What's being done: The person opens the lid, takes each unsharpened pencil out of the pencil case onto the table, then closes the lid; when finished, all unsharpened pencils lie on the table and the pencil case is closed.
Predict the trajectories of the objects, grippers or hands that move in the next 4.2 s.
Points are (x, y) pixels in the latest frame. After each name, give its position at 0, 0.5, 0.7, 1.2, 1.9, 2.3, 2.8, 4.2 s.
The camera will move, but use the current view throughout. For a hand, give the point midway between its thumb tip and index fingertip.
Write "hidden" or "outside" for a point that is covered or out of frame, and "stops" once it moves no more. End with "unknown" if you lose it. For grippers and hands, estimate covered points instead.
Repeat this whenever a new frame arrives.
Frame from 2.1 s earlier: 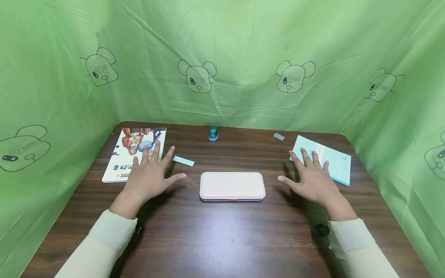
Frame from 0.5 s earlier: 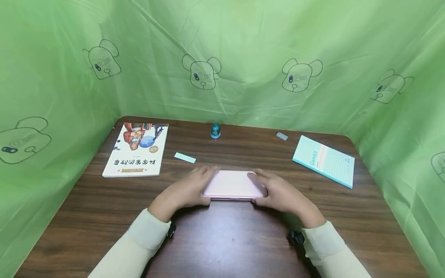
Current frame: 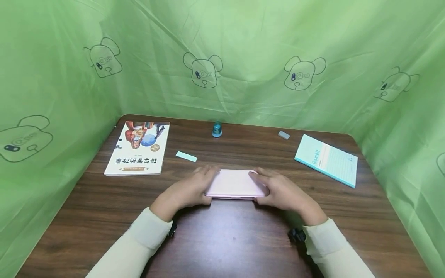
pink pencil case: (234, 184) (236, 184) (235, 185) (236, 179) (236, 175) stops
right hand: (252, 187) (254, 184) (255, 180) (261, 158) (263, 149) (264, 150) (257, 168) (253, 187)

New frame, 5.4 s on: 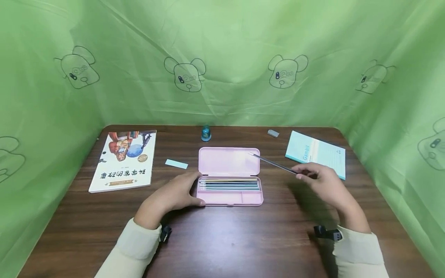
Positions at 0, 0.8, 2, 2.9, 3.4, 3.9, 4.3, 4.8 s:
black pencil: (278, 166) (292, 175) stops
yellow pencil: (230, 180) (230, 180) hidden (230, 189) (231, 190) (253, 171) (290, 158) (290, 168)
right hand: (294, 174) (307, 184) (252, 185) (246, 192) (249, 193) (271, 177) (304, 168) (303, 177)

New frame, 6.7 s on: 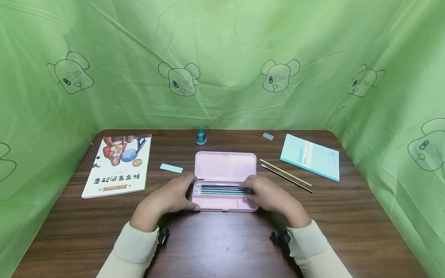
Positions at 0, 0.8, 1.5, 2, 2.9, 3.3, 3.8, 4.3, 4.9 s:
light blue pencil: hidden (225, 192) (226, 194) (258, 167) (287, 168) stops
right hand: (241, 195) (241, 197) (244, 198) (274, 176) (300, 177) (299, 178) (297, 174) (245, 192) (242, 196)

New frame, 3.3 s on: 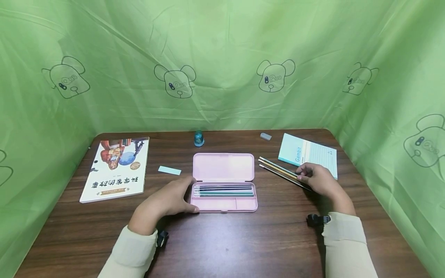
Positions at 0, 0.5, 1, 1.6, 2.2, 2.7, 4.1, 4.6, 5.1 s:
dark green pencil: hidden hidden (223, 194) (223, 194) (223, 193) (223, 194) (261, 163) (281, 168) (279, 172)
right hand: (297, 177) (295, 174) (243, 192) (240, 196) (239, 196) (240, 198) (280, 172) (296, 175) (293, 179)

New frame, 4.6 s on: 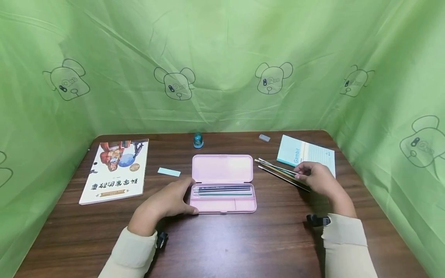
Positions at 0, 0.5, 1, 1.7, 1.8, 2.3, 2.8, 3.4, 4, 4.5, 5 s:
teal pencil: hidden hidden hidden (222, 194) (222, 194) (222, 195) (222, 196) (223, 195) (258, 179) (279, 180) (278, 180)
right hand: (295, 176) (292, 180) (292, 181) (253, 186) (245, 191) (239, 197) (237, 198) (240, 197) (273, 186) (293, 190) (291, 189)

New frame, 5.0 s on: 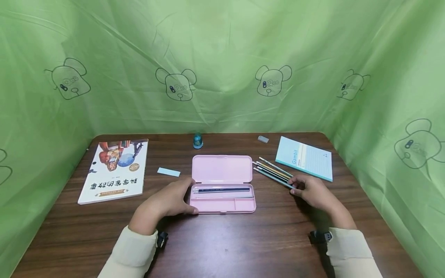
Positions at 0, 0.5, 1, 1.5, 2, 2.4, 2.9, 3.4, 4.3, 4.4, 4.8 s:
pale teal pencil: hidden hidden (222, 197) (222, 197) (221, 196) (222, 196) (244, 186) (279, 182) (276, 184) stops
right hand: (289, 190) (288, 189) (253, 191) (237, 198) (234, 198) (233, 198) (255, 192) (290, 190) (284, 191) (285, 191) (275, 189)

